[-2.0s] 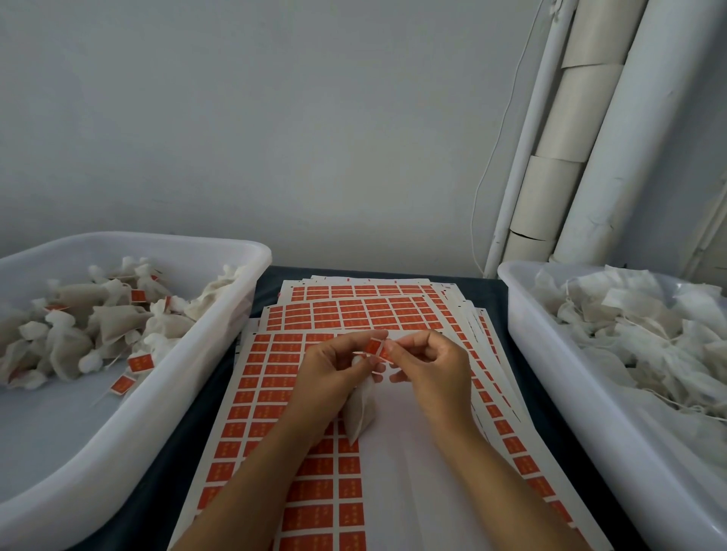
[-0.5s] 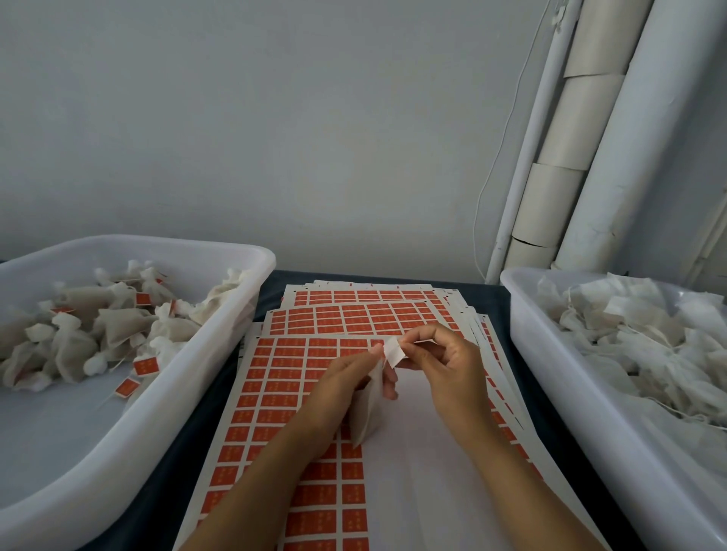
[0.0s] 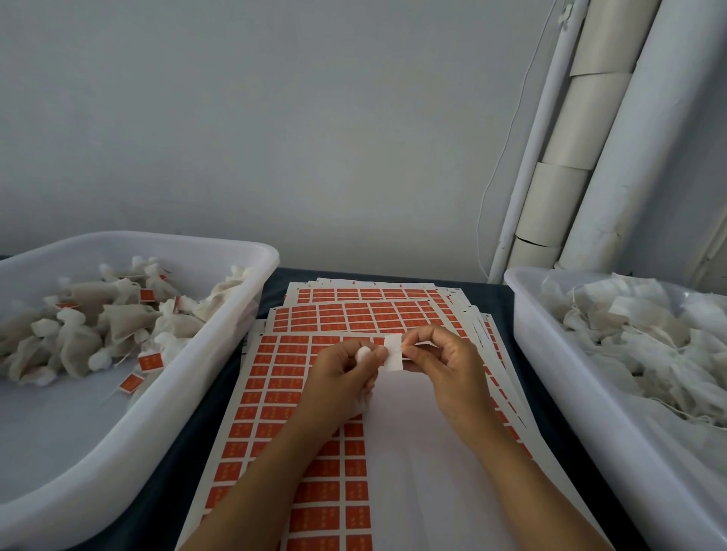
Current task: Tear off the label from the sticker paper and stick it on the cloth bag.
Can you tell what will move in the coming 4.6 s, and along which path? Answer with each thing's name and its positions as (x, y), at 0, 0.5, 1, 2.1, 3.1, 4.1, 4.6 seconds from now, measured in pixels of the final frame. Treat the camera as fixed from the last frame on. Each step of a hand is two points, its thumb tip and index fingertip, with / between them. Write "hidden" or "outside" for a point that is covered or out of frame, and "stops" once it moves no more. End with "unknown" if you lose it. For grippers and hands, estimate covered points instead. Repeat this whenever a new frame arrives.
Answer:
small white cloth bag: (363, 389) (358, 384) (358, 392) (357, 403) (355, 406) (353, 412) (354, 414)
left hand: (383, 345)/(385, 367) (370, 341)/(375, 369) (370, 341)/(383, 353) (377, 344)/(378, 365) (373, 347)/(374, 373) (373, 351)/(377, 363) (382, 363)/(387, 374)
right hand: (401, 345)/(402, 342) (374, 363)/(377, 353) (382, 364)/(385, 365) (384, 346)/(388, 346) (394, 349)/(398, 354) (384, 356)/(385, 332) (386, 358)/(386, 364)

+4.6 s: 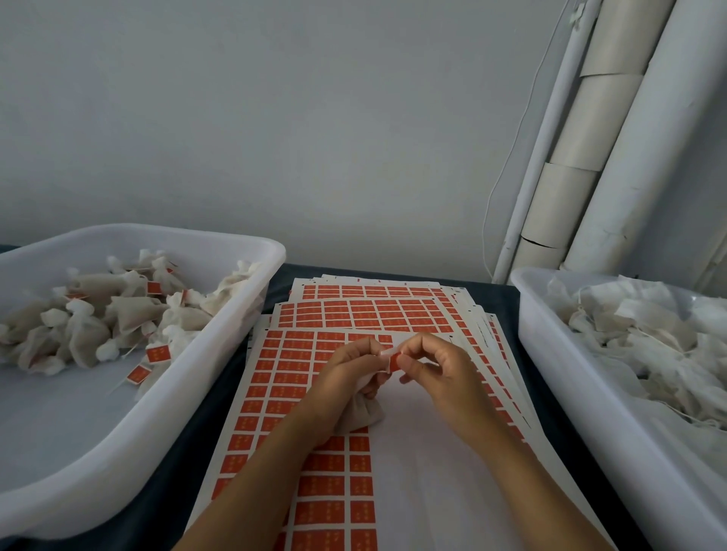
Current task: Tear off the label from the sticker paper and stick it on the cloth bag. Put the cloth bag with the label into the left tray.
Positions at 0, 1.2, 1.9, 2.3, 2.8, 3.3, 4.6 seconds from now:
small white cloth bag: (359, 409) (363, 397) (371, 394) (378, 380) (325, 286) (214, 250) (206, 313)
red sticker label: (393, 362) (384, 356) (402, 352) (407, 351) (323, 267) (214, 233) (208, 300)
left hand: (387, 360)/(393, 371) (388, 348)/(390, 369) (381, 333)/(396, 361) (381, 402)/(383, 371) (330, 282)/(326, 286) (228, 264)/(214, 252) (468, 315)/(474, 309)
right hand: (392, 355)/(392, 360) (387, 349)/(393, 341) (403, 341)/(389, 357) (407, 340)/(380, 354) (321, 284)/(333, 273) (229, 266)/(217, 254) (498, 291)/(491, 294)

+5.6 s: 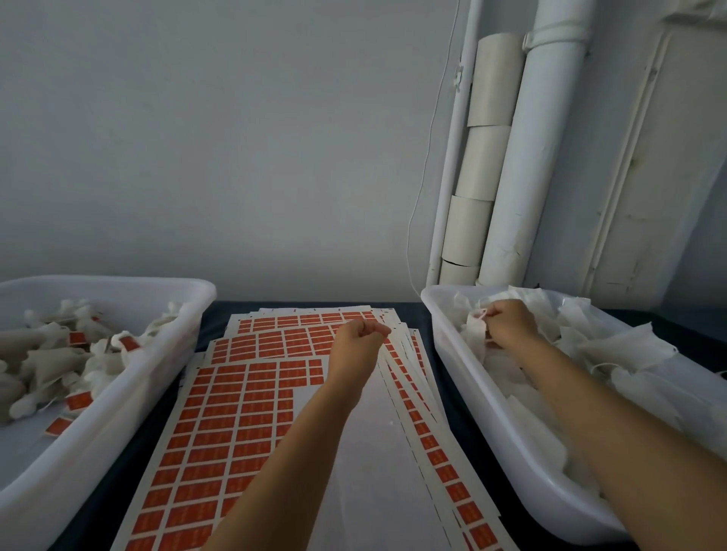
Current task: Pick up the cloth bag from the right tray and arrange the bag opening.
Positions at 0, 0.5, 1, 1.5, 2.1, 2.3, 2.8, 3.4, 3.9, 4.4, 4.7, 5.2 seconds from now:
small white cloth bag: (476, 334) (417, 279) (317, 350) (307, 378) (297, 385) (297, 386) (311, 377) (297, 384) (301, 397) (301, 397) (301, 404) (317, 398)
left hand: (378, 332)/(391, 332) (409, 312)/(385, 278) (339, 360)/(330, 354) (323, 358)/(313, 369) (314, 361)/(318, 368) (315, 364)/(319, 373) (333, 377)/(327, 373) (316, 363)/(317, 367) (315, 360)/(318, 370) (306, 362)/(317, 372) (305, 359)/(315, 379) (316, 363)/(339, 363)
right hand: (488, 317)/(477, 321) (430, 246)/(423, 249) (331, 330)/(327, 335) (335, 350)/(327, 356) (316, 372)/(324, 374) (314, 373)/(325, 376) (329, 372)/(337, 375) (346, 364)/(351, 368) (341, 371)/(343, 371) (308, 372)/(308, 360) (318, 370)/(320, 375) (325, 368)/(326, 360)

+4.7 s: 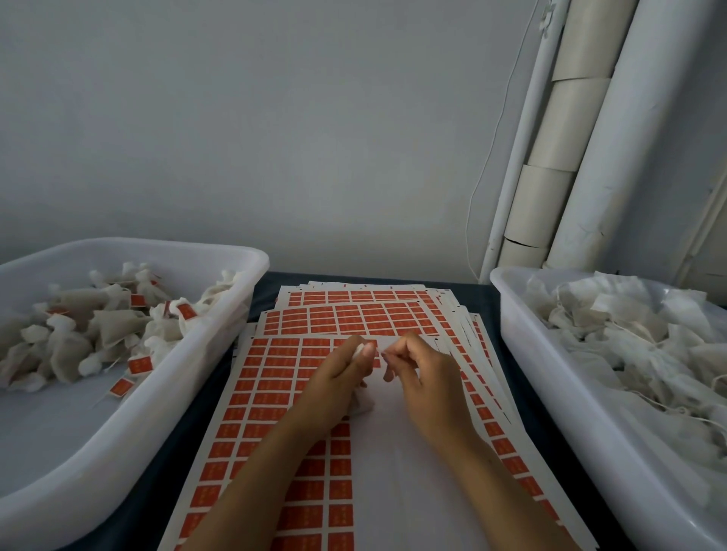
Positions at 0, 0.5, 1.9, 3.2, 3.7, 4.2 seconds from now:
small white cloth bag: (362, 389) (380, 384) (372, 373) (368, 386) (368, 389) (373, 379)
left hand: (369, 340)/(378, 363) (382, 347)/(406, 349) (378, 355)/(360, 328) (367, 359)/(368, 339) (375, 359)/(378, 359) (389, 369)/(380, 360)
right hand: (380, 353)/(383, 360) (387, 351)/(387, 343) (367, 354)/(372, 352) (376, 356)/(372, 341) (381, 360)/(382, 362) (374, 367)/(381, 357)

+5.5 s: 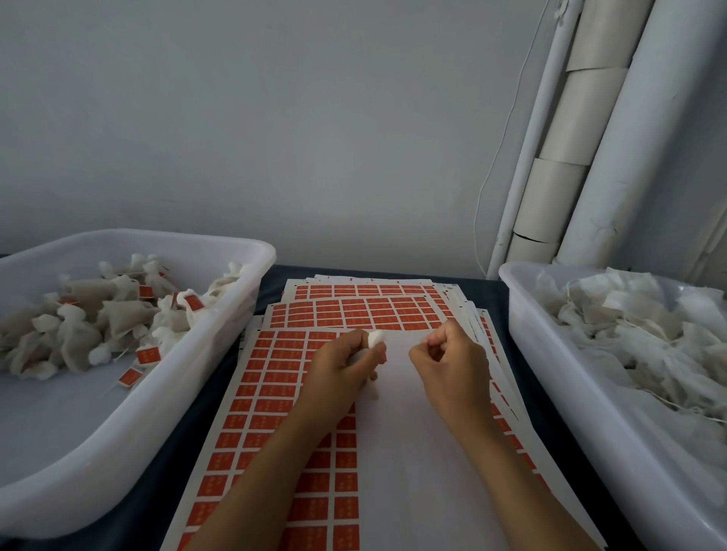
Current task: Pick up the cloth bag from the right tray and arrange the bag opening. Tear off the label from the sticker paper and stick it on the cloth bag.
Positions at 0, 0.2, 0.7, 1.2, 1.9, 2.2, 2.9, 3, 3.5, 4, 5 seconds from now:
small white cloth bag: (370, 366) (369, 372) (358, 368) (360, 372) (361, 373) (360, 374) (359, 374) (358, 376) stops
left hand: (382, 340)/(386, 353) (374, 341)/(379, 356) (352, 334)/(358, 350) (349, 336)/(358, 345) (352, 335)/(360, 346) (352, 334)/(360, 345) (349, 333)/(352, 339) stops
right hand: (411, 339)/(419, 344) (398, 350)/(400, 347) (379, 352)/(376, 340) (376, 355)/(370, 331) (389, 362)/(382, 343) (401, 382)/(383, 357) (383, 362)/(371, 349) (385, 363)/(370, 351) (381, 357)/(376, 346) (383, 357)/(367, 344) (381, 352)/(374, 344)

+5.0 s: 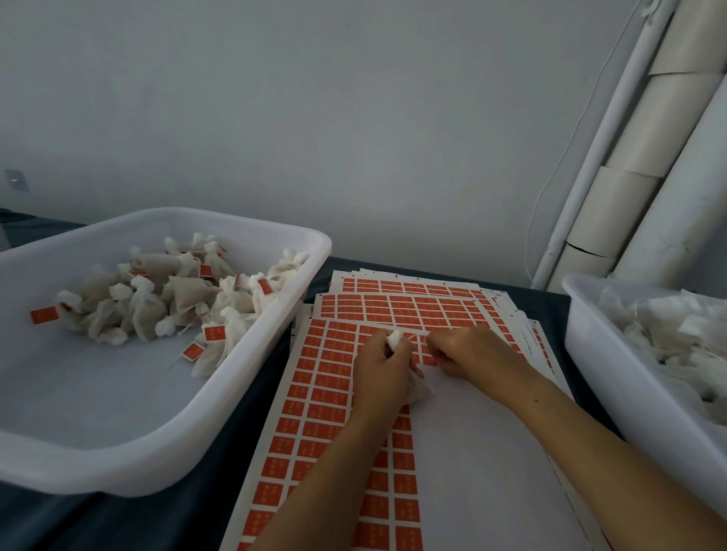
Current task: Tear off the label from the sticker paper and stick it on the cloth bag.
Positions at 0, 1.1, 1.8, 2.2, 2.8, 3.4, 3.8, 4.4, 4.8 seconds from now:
small white cloth bag: (415, 382) (413, 384) (405, 381) (406, 386) (427, 407) (430, 410) (430, 410) (427, 405) (433, 409)
red sticker label: hidden hidden (426, 340) (470, 311) (462, 344) (446, 356) (449, 357) (445, 356) (442, 359)
left hand: (403, 332)/(409, 342) (401, 334)/(408, 345) (396, 336)/(407, 337) (408, 331)/(429, 336) (448, 367)/(460, 335) (456, 371)/(466, 331) (453, 372)/(466, 333) (446, 354)/(464, 333) (461, 360)/(465, 319)
right hand: (432, 354)/(424, 345) (422, 345)/(419, 336) (431, 325)/(431, 316) (487, 310)/(492, 306) (474, 337)/(477, 332) (458, 347)/(461, 339) (456, 346)/(462, 340) (451, 347)/(465, 337) (451, 349)/(444, 349)

